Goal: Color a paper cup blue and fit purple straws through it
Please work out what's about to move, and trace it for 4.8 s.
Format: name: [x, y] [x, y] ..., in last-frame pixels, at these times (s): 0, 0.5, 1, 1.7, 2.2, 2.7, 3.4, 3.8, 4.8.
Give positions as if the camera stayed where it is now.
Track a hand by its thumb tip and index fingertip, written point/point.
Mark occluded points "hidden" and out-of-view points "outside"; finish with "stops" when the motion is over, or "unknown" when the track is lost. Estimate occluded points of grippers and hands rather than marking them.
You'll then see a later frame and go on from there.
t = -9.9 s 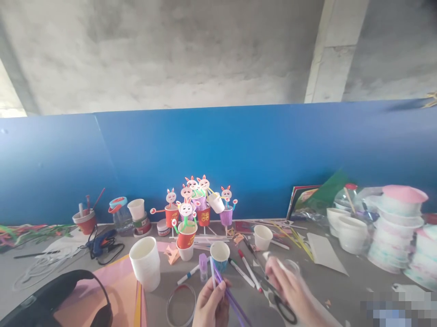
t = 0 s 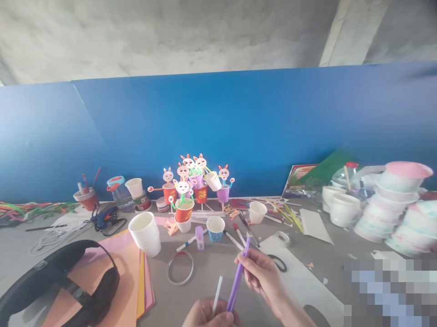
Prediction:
purple straws: [238, 278] [237, 278] [238, 273] [237, 273] [237, 263] [238, 260] [232, 257] [231, 257] [235, 261]
short white straw: hidden [224, 279] [231, 275] [231, 264] [233, 262] [231, 262] [225, 257] [224, 258] [229, 260]
black-handled scissors: [263, 252] [263, 252] [263, 252] [263, 252] [263, 252] [263, 252] [262, 256] [270, 249] [262, 271]

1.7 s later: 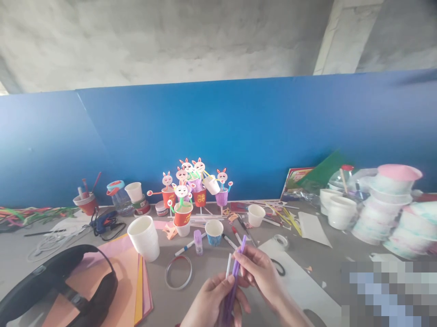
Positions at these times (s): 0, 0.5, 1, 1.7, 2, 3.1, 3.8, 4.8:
purple straws: [235, 276] [235, 266] [236, 263] [230, 261] [229, 261] [233, 264] stops
short white straw: [229, 267] [230, 265] [229, 265] [223, 261] [222, 261] [227, 264] stops
black-handled scissors: [261, 254] [261, 254] [261, 254] [261, 259] [268, 253] [260, 274] [260, 273] [261, 279]
left hand: [234, 271]/[245, 285] [235, 273]/[241, 286] [232, 270]/[241, 285] [227, 265]/[237, 277] [226, 265]/[236, 278] [232, 270]/[241, 283] [231, 268]/[239, 282] [233, 273]/[240, 287]

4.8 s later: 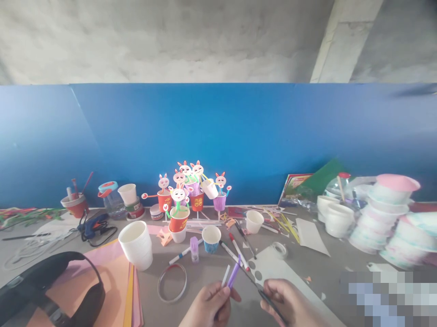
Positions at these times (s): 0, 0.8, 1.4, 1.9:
purple straws: [232, 278] [231, 279] [222, 279] [227, 289]
short white straw: [225, 276] [222, 276] [215, 275] [218, 285]
black-handled scissors: [260, 292] [262, 290] [262, 269] [264, 277]
left hand: [232, 286]/[238, 301] [229, 287]/[235, 302] [220, 284]/[226, 301] [223, 295]/[231, 316]
right hand: [254, 302]/[275, 307] [260, 302]/[279, 308] [279, 285]/[283, 284] [265, 275]/[266, 273]

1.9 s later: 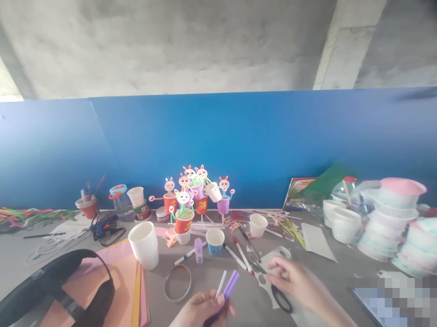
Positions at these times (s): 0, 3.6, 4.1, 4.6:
purple straws: [229, 287] [205, 260] [208, 262] [197, 254]
short white straw: [221, 283] [189, 259] [194, 258] hidden
long pale pink straw: hidden [215, 273] [217, 275] [204, 268]
left hand: [226, 292]/[234, 315] [205, 253]/[213, 255] [208, 257]/[216, 261] [196, 253]/[203, 252]

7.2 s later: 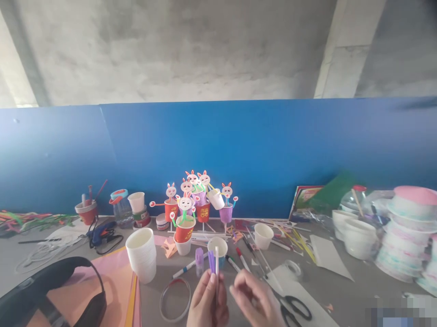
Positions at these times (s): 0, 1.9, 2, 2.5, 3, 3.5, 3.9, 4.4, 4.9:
purple straws: [213, 271] [234, 298] [233, 299] [234, 301] [235, 303] [233, 303] stops
long pale pink straw: [217, 280] [234, 302] [233, 302] [234, 301] [235, 301] [233, 302] stops
left hand: [217, 274]/[221, 277] [234, 291]/[247, 310] [234, 291]/[247, 311] [235, 296]/[248, 313] unknown
right hand: [227, 291]/[232, 303] [227, 286]/[232, 298] [227, 284]/[232, 297] [229, 280]/[232, 292] [227, 279]/[235, 291] [227, 281]/[232, 292] [226, 283]/[230, 294] [225, 293]/[229, 298] [224, 287]/[228, 298]

